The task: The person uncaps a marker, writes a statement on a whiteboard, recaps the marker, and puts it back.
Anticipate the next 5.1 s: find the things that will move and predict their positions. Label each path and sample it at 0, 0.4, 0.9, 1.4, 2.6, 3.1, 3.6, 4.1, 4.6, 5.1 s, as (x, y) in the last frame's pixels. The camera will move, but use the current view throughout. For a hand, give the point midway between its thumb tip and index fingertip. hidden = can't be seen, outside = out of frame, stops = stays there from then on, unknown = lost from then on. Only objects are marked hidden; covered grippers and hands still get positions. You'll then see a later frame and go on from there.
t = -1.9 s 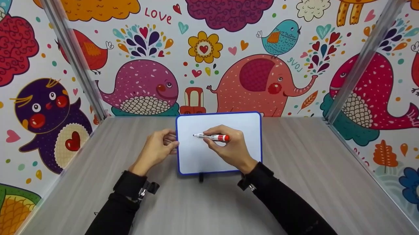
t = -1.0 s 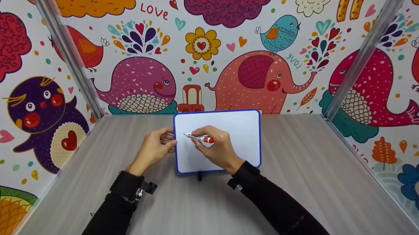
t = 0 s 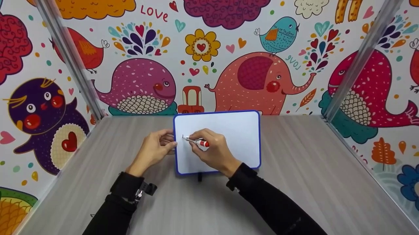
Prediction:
red and white marker: (196, 142) (197, 146) (197, 151) (197, 148) (201, 145) (203, 143) (203, 140) (203, 142) (202, 148) (202, 152)
right hand: (190, 145) (189, 150) (189, 155) (189, 152) (194, 149) (196, 145) (196, 142) (195, 145) (195, 151) (195, 155)

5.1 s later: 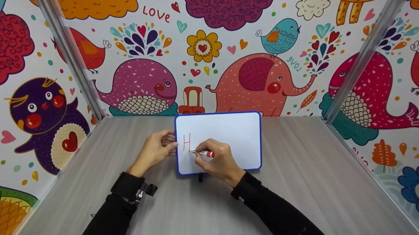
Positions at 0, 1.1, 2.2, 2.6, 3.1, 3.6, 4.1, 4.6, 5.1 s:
red and white marker: (203, 153) (206, 150) (212, 146) (207, 146) (206, 150) (208, 152) (214, 149) (216, 139) (215, 138)
right hand: (196, 156) (199, 153) (205, 149) (200, 148) (199, 153) (201, 156) (207, 152) (209, 141) (207, 140)

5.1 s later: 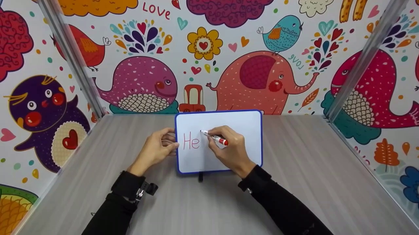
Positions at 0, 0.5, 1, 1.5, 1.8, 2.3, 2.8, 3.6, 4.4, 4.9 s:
red and white marker: (215, 137) (215, 143) (215, 148) (217, 146) (220, 139) (219, 136) (219, 143) (220, 147) (226, 144) (223, 145)
right hand: (208, 139) (208, 145) (208, 151) (211, 149) (213, 140) (212, 138) (212, 146) (214, 149) stops

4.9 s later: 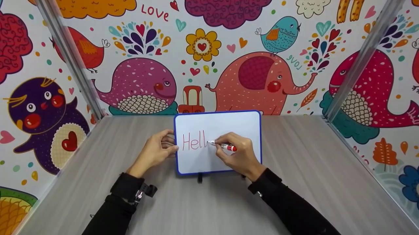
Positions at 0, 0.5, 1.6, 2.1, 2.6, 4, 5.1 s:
red and white marker: (223, 146) (225, 143) (222, 148) (227, 140) (237, 143) (236, 145) (240, 143)
right hand: (215, 148) (217, 146) (215, 151) (219, 142) (229, 145) (230, 148) (233, 146)

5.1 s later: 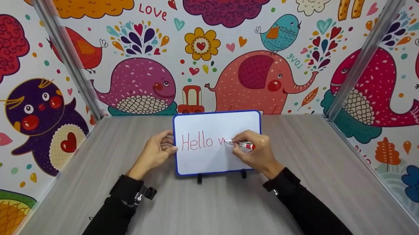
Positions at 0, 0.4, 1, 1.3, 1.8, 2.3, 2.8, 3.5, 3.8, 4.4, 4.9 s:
red and white marker: (240, 144) (241, 145) (243, 140) (245, 140) (247, 143) (245, 143) (248, 141) (247, 146) (245, 146) (248, 141) (255, 141)
right hand: (233, 146) (235, 148) (236, 143) (238, 143) (239, 145) (238, 147) (241, 144) (240, 148) (238, 148) (241, 143) (248, 143)

